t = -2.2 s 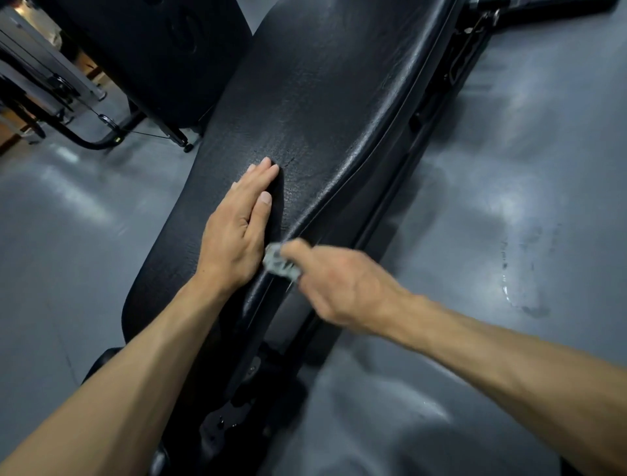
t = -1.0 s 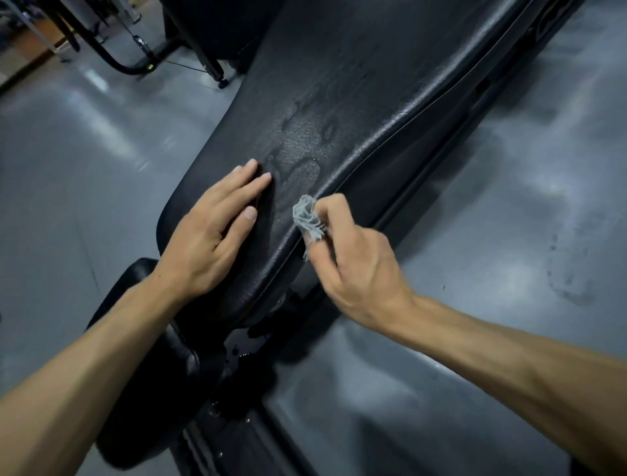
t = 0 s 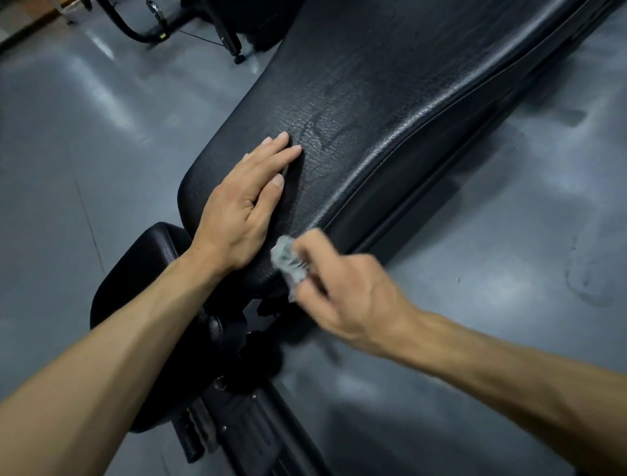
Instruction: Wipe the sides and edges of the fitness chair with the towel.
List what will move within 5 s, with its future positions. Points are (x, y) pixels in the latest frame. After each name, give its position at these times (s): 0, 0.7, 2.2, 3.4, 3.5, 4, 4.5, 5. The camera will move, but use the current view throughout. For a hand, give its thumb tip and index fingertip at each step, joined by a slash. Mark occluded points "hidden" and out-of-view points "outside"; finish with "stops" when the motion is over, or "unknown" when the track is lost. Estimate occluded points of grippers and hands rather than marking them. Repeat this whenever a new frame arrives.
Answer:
small crumpled gray towel: (288, 261) (288, 278) (172, 249) (157, 201) (165, 200) (187, 259) (210, 294) (251, 321)
left hand: (276, 175)/(295, 147) (216, 202)/(232, 169) (159, 251)/(178, 231) (142, 251)/(123, 218) (140, 252)/(122, 217) (137, 253)/(119, 217) (135, 255)/(127, 220) (133, 257)/(132, 224)
right hand: (297, 277)/(301, 259) (292, 297)/(305, 284) (201, 252)/(173, 265) (147, 201)/(162, 197) (164, 210)/(172, 204) (181, 261)/(207, 248) (200, 287)/(223, 276) (248, 318)/(263, 310)

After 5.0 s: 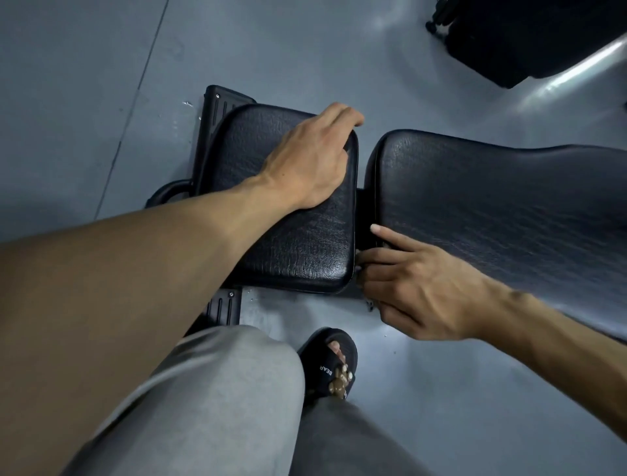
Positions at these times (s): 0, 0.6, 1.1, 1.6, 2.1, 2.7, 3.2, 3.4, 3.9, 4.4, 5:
small crumpled gray towel: (368, 299) (404, 238) (398, 103) (381, 153) (364, 203) (364, 264) (357, 289) (348, 304) (316, 313) (322, 306) (266, 304)
left hand: (332, 144)/(357, 119) (333, 145)/(357, 122) (333, 147)/(358, 104) (333, 149)/(357, 113) (339, 149)/(362, 116) (338, 151)/(362, 119) (337, 150)/(358, 128) (336, 150)/(357, 129) (326, 156)/(349, 147) (314, 161)/(337, 158) (195, 227)/(205, 225)
right hand: (378, 301)/(381, 301) (416, 209)/(421, 241) (416, 90)/(418, 106) (369, 166)/(366, 161) (367, 237)/(361, 220) (361, 296)/(360, 288) (349, 316)/(345, 310) (347, 310)/(341, 311) (319, 301)/(321, 313) (330, 293)/(331, 314) (272, 286)/(280, 309)

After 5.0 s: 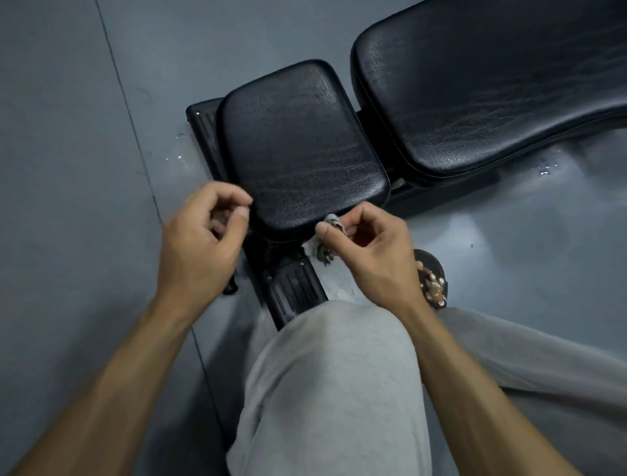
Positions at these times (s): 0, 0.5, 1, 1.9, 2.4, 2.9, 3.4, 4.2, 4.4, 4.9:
small crumpled gray towel: (328, 239) (278, 253) (279, 266) (270, 255) (224, 197) (216, 170) (204, 156) (199, 127) (206, 101) (198, 110)
left hand: (243, 211)/(249, 204) (305, 269)/(275, 247) (285, 275)/(272, 258) (281, 258)/(260, 244) (230, 206)/(220, 190) (222, 179)/(209, 163) (214, 170)/(201, 147) (201, 134)/(209, 111) (206, 110)/(217, 94) (204, 126)/(217, 95)
right hand: (325, 223)/(341, 238) (278, 243)/(288, 249) (230, 157)/(226, 148) (230, 156)/(216, 134) (229, 155)/(215, 134) (228, 154)/(215, 135) (231, 153)/(214, 134) (243, 150)/(218, 142) (270, 115)/(245, 105) (274, 110)/(258, 97)

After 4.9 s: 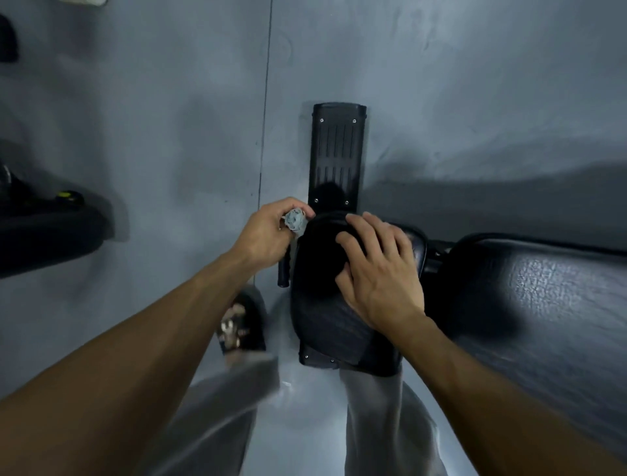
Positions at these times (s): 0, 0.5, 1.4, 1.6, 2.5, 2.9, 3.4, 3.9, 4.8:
small crumpled gray towel: (295, 221) (309, 207) (344, 197) (403, 211) (451, 269) (463, 235) (491, 214) (485, 213) (597, 230)
left hand: (295, 231)/(315, 216) (310, 224)/(311, 218) (336, 203)/(340, 208) (392, 213)/(394, 213) (448, 255)/(447, 260) (449, 242)/(448, 248) (473, 220)/(480, 230) (468, 224)/(477, 226) (576, 225)/(574, 229)
right hand: (346, 269)/(346, 238) (399, 247)/(418, 215) (465, 221)/(509, 170) (553, 235)/(590, 199) (544, 236)/(548, 217) (543, 236)/(541, 230) (539, 238)/(543, 232) (538, 238)/(542, 230) outside

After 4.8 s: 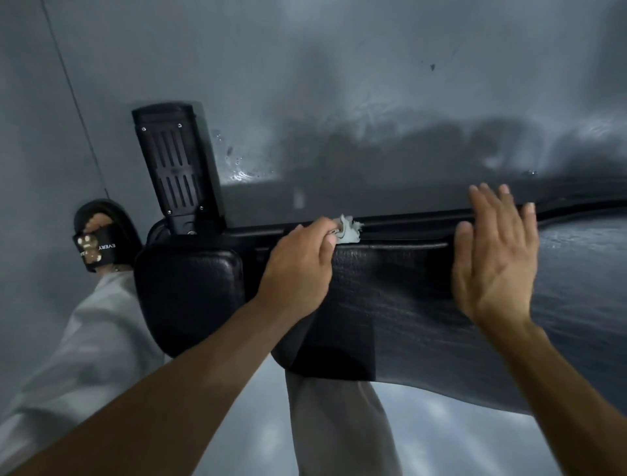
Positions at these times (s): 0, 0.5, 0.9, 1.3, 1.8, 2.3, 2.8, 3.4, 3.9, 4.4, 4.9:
small crumpled gray towel: (346, 231) (381, 228) (387, 228) (374, 226) (390, 229) (425, 260) hidden hidden hidden hidden hidden
left hand: (327, 232)/(336, 230) (362, 229)/(368, 231) (371, 229)/(375, 231) (362, 223)/(365, 227) (380, 235)/(380, 235) (410, 293)/(435, 257) (365, 232)/(365, 232) (360, 213)/(342, 237) (360, 214)/(342, 238) (357, 212)/(342, 236) (505, 237)/(487, 208)
right hand: (471, 221)/(477, 191) (468, 225)/(464, 206) (466, 224)/(462, 205) (466, 226)/(465, 203) (469, 235)/(459, 207) (432, 216)/(430, 223) (411, 225)/(403, 231) (424, 248)/(420, 252) (453, 249)/(450, 241) (520, 222)/(511, 227) outside

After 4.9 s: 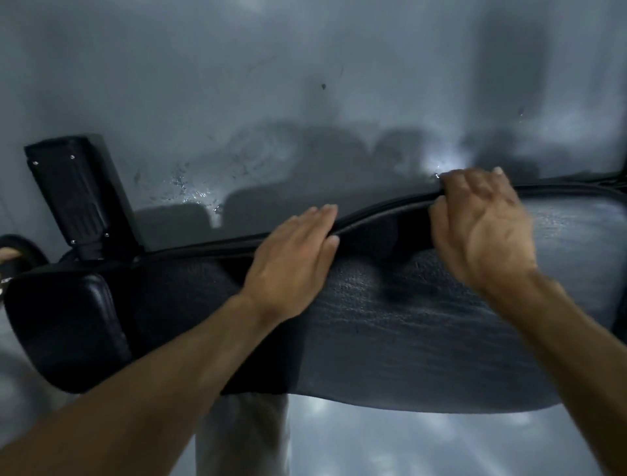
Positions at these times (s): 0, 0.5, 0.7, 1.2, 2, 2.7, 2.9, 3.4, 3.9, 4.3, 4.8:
small crumpled gray towel: hidden hidden hidden hidden hidden hidden hidden hidden (591, 196) (620, 194) (616, 201)
left hand: (330, 236)/(326, 210) (345, 225)/(335, 199) (347, 223)/(336, 198) (342, 221)/(334, 198) (344, 223)/(337, 200) (484, 163)/(455, 149) (490, 147)/(468, 143) (489, 151)/(470, 147) stops
right hand: (447, 200)/(452, 196) (440, 204)/(438, 219) (392, 208)/(391, 218) (392, 206)/(394, 215) (530, 173)/(521, 190) (554, 165)/(543, 183) (549, 169)/(537, 185) (553, 173)/(531, 195) (625, 193)/(569, 172) outside/(595, 172) (617, 217)/(605, 173)

